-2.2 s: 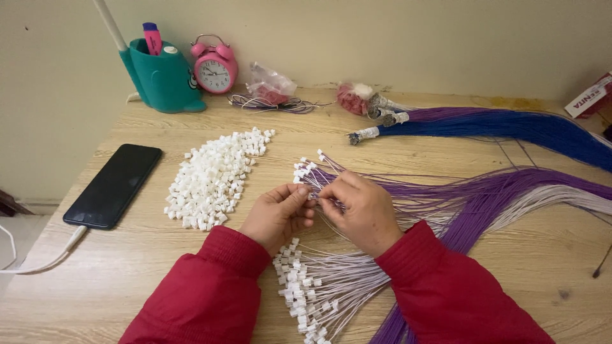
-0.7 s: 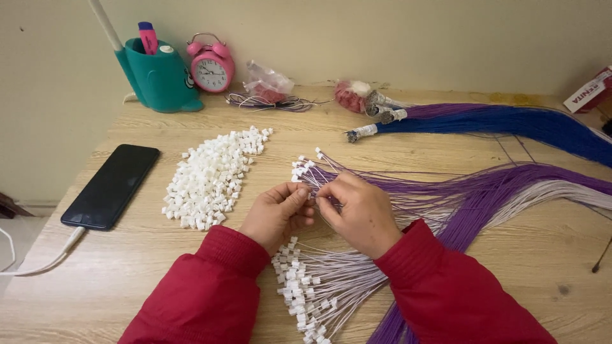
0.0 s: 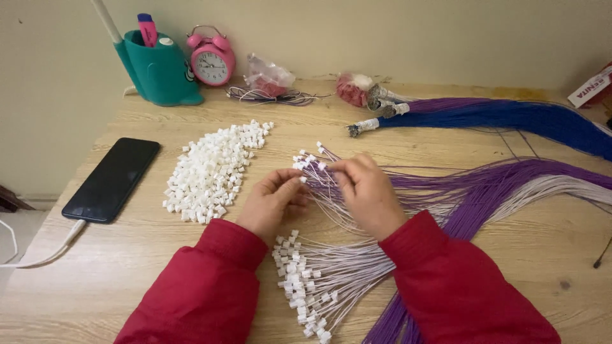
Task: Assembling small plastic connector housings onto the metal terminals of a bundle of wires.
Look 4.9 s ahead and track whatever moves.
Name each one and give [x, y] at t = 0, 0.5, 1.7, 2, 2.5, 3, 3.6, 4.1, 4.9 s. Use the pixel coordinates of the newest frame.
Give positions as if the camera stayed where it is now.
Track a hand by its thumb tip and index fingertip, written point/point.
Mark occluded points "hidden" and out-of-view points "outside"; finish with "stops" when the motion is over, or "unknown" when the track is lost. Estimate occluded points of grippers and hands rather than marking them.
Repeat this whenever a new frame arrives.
few purple wires with metal terminals: [328, 169] hidden [350, 182] [314, 183] [314, 184] [314, 188] [316, 185] [319, 181] [316, 185]
few white wires with connectors: [311, 187] [313, 201] [315, 198] [313, 201] [317, 205] [315, 202] [314, 198] [313, 195] [308, 192]
left hand: [300, 178]/[303, 176] [291, 195]/[300, 183] [299, 189]/[304, 182] [301, 189]/[302, 180] [308, 202]/[310, 174] [304, 190]/[308, 187] [305, 191]/[308, 184] [308, 187]/[311, 183] [300, 191]/[300, 178]
right hand: [339, 174]/[329, 169] [355, 220]/[346, 206] [358, 183]/[348, 187] [326, 183]/[318, 187] [322, 190]/[316, 193] [323, 191]/[316, 192] [322, 190]/[319, 184] [323, 187]/[320, 184] [322, 193]/[320, 189]

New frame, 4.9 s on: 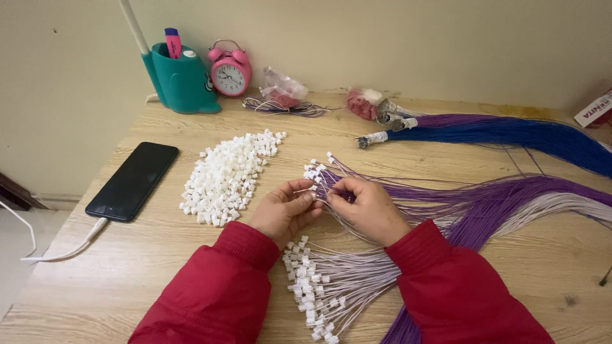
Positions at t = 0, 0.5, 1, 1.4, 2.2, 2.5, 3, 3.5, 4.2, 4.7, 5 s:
bundle of purple and white wires with connectors: [331, 177] [331, 177] [331, 177] [331, 177] [331, 177] [331, 177] [333, 181] [366, 160] [351, 172] stops
small bunch of white wires with connectors: hidden hidden hidden hidden hidden hidden hidden [323, 244] [324, 242] [325, 202] [322, 205]
left hand: [311, 197]/[311, 185] [310, 197]/[310, 186] [310, 195]/[308, 184] [310, 193]/[308, 183] [315, 195]/[309, 183] [312, 193]/[307, 181] [296, 196]/[299, 184] [307, 228]/[310, 215] [319, 253]/[314, 231] [306, 206]/[306, 191] [281, 181]/[288, 174]
right hand: [332, 200]/[330, 196] [328, 199]/[330, 196] [328, 200]/[330, 200] [326, 200]/[329, 201] [325, 200]/[327, 200] [332, 190]/[324, 186] [334, 202]/[328, 204] [351, 175]/[348, 171] [334, 250]/[336, 233] [338, 217]/[344, 209] [337, 218]/[343, 212]

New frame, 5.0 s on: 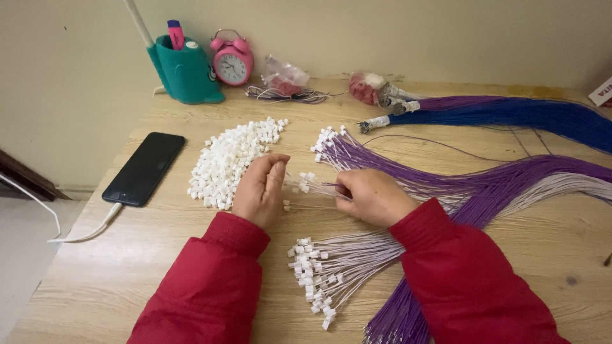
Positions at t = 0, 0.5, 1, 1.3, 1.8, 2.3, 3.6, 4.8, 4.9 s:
small bunch of white wires with connectors: [320, 187] [320, 179] [317, 209] [318, 225] stops
few white wires with connectors: [290, 205] [288, 205] [291, 188] [297, 181] [316, 184] [321, 189] stops
few purple wires with metal terminals: [331, 184] [337, 180] [336, 207] [332, 205] [327, 175] [329, 174] [332, 167] stops
left hand: [280, 165]/[288, 158] [291, 213]/[293, 200] [291, 195]/[296, 184] [295, 183]/[302, 173] [305, 176]/[303, 161] [321, 177]/[322, 171] [314, 179]/[318, 171] stops
right hand: [336, 201]/[342, 195] [340, 197]/[347, 194] [339, 226]/[341, 221] [325, 218]/[328, 211] [332, 178]/[330, 177] [331, 180]/[330, 178] [335, 176]/[335, 178] [333, 180]/[334, 175] [332, 182]/[334, 176]

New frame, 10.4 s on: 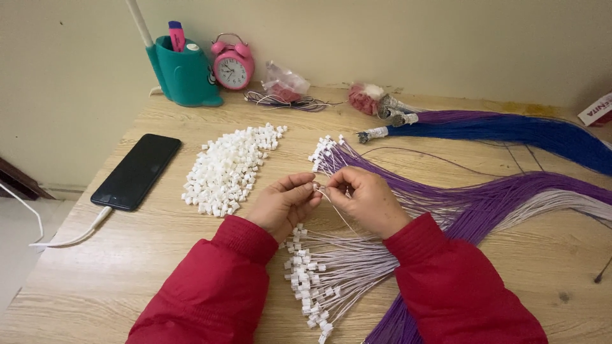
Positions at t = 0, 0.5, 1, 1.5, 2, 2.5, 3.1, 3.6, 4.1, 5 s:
small bunch of white wires with connectors: [317, 236] [317, 236] [317, 236] [317, 236] [312, 238] [317, 212] [331, 225] [329, 221] [332, 224] [333, 213]
small bunch of purple wires: hidden hidden hidden hidden hidden hidden hidden [398, 301] [390, 291] [333, 181]
left hand: [310, 188]/[311, 179] [311, 186]/[310, 180] [316, 187]/[314, 182] [307, 182]/[305, 174] [304, 186]/[303, 176] [302, 169]/[307, 176] [322, 194]/[322, 196] [318, 197]/[320, 193] [316, 200]/[318, 191] [315, 193]/[306, 156]
right hand: [328, 191]/[328, 189] [329, 189]/[330, 193] [328, 191]/[330, 194] [325, 206]/[316, 204] [332, 244]/[338, 238] [334, 226]/[345, 222] [390, 302]/[391, 296] [400, 298]/[399, 289] [403, 296]/[399, 289] [335, 188]/[334, 198]

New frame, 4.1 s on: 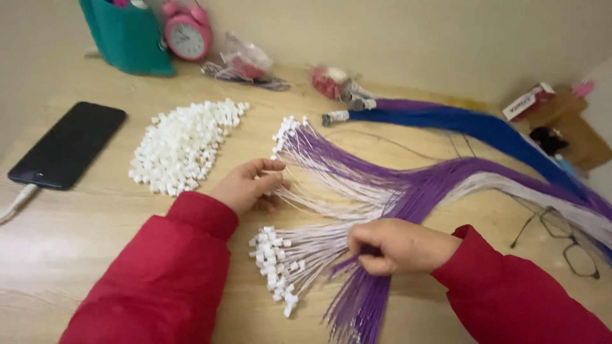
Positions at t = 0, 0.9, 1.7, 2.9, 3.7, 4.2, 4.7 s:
small bunch of white wires with connectors: [296, 201] [299, 189] [301, 192] [295, 192] [291, 189] stops
small bunch of purple wires: [352, 260] [299, 158] [296, 161] [297, 160] [302, 162] stops
left hand: [281, 176]/[282, 168] [281, 169]/[272, 132] [285, 177]/[286, 133] [284, 170]/[287, 171] [277, 171]/[280, 165] [282, 165]/[285, 162] [282, 165]/[285, 162]
right hand: [364, 264]/[360, 258] [301, 164]/[300, 175] [294, 168]/[296, 176] [296, 169]/[295, 167] stops

